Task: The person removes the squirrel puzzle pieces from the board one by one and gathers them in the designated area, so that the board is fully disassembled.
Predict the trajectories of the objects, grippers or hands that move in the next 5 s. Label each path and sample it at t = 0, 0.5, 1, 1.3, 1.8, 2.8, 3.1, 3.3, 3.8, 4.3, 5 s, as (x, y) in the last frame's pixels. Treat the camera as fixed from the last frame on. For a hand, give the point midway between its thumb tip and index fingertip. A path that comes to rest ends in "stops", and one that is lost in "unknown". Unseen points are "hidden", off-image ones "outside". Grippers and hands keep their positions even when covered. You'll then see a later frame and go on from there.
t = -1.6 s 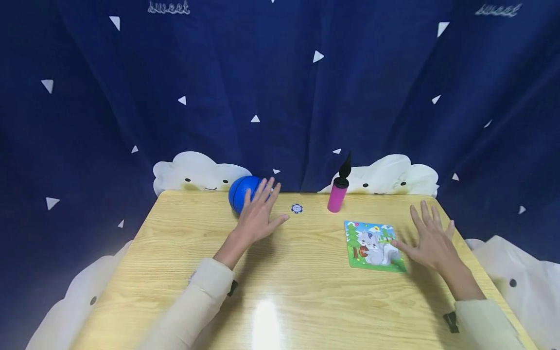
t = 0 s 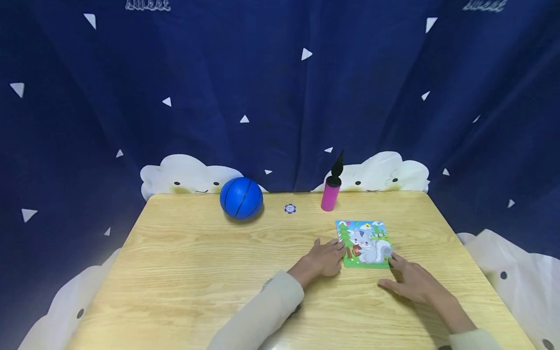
squirrel puzzle board: (365, 244) (348, 246) (330, 249) (318, 253) (316, 261) stops
puzzle piece with small trees: (376, 229) (360, 231) (343, 233) (331, 238) (329, 245) stops
puzzle piece with squirrel ears: (361, 229) (345, 231) (328, 234) (316, 238) (314, 245) stops
puzzle piece with green treetop: (346, 230) (329, 233) (312, 235) (300, 239) (297, 245) hidden hidden hidden hidden hidden hidden
puzzle piece with squirrel tail: (382, 244) (364, 246) (346, 249) (334, 253) (332, 261) stops
puzzle piece with squirrel face: (364, 243) (347, 245) (329, 248) (318, 252) (315, 260) stops
left hand: (346, 254) (329, 259) (309, 261) (296, 266) (294, 273) (308, 248) (314, 244) (320, 245) (326, 246) (326, 246) (328, 242)
right hand: (386, 268) (369, 267) (351, 276) (341, 283) (339, 294) (328, 281) stops

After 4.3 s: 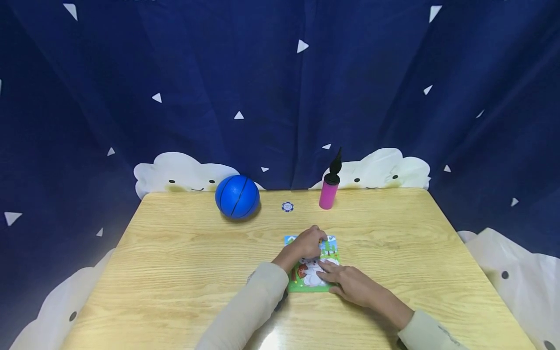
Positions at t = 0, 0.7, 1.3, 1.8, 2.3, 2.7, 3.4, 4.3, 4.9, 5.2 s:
puzzle piece with small trees: (328, 246) (328, 246) (327, 245) (323, 243) (295, 241) (269, 242) (259, 247) stops
left hand: (324, 246) (326, 241) (330, 237) (326, 232) (299, 230) (271, 232) (262, 237) (284, 235) (314, 241) (318, 243)

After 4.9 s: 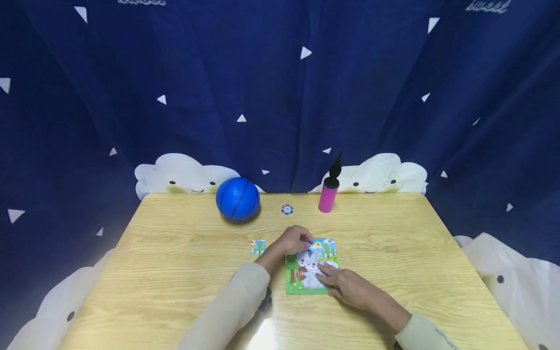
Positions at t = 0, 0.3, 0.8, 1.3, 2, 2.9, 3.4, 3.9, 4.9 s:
puzzle piece with squirrel ears: (312, 249) (312, 249) (313, 250) (313, 249) (313, 247) (303, 244) (274, 243) (245, 246) (239, 248)
left hand: (313, 244) (317, 246) (319, 248) (319, 246) (316, 240) (306, 236) (278, 235) (249, 238) (243, 239)

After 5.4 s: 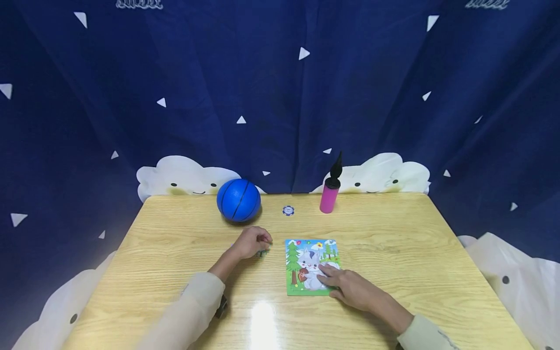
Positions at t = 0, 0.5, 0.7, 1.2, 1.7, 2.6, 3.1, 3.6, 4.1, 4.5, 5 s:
puzzle piece with green treetop: (294, 250) (294, 250) (294, 250) (296, 252) (295, 252) (296, 251) (295, 251) (278, 248) (245, 249) (223, 250) (216, 252)
left hand: (272, 244) (295, 249) (300, 252) (302, 260) (301, 260) (304, 241) (303, 241) (283, 237) (249, 238) (228, 239) (222, 242)

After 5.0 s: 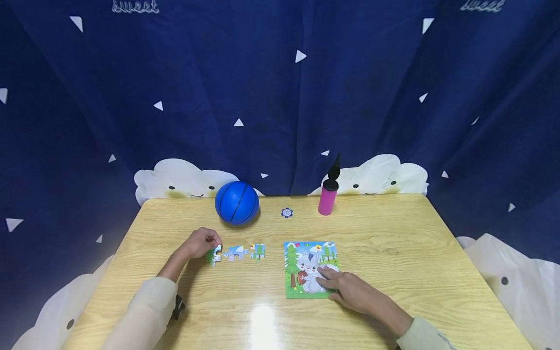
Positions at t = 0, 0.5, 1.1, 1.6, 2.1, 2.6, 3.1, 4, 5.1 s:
puzzle piece with squirrel tail: (332, 266) (332, 266) (332, 266) (332, 266) (332, 266) (332, 266) (329, 268) (328, 267) (294, 262)
left hand: (220, 245) (220, 245) (248, 244) (291, 251) (317, 255) (322, 258) (324, 259) (325, 259) (292, 254)
right hand: (324, 287) (324, 287) (326, 286) (336, 284) (341, 286) stops

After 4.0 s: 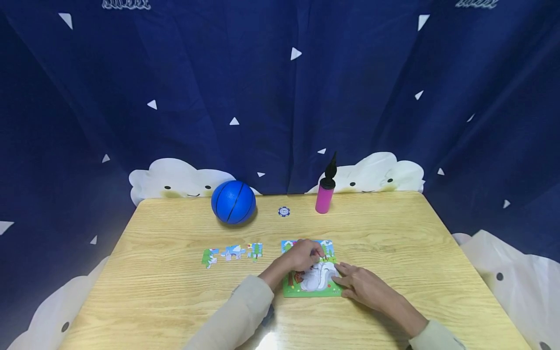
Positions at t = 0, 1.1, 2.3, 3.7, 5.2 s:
puzzle piece with squirrel tail: (326, 265) (291, 261) (255, 272) hidden (250, 268)
left hand: (322, 258) (289, 253) (252, 265) (304, 262) (308, 256)

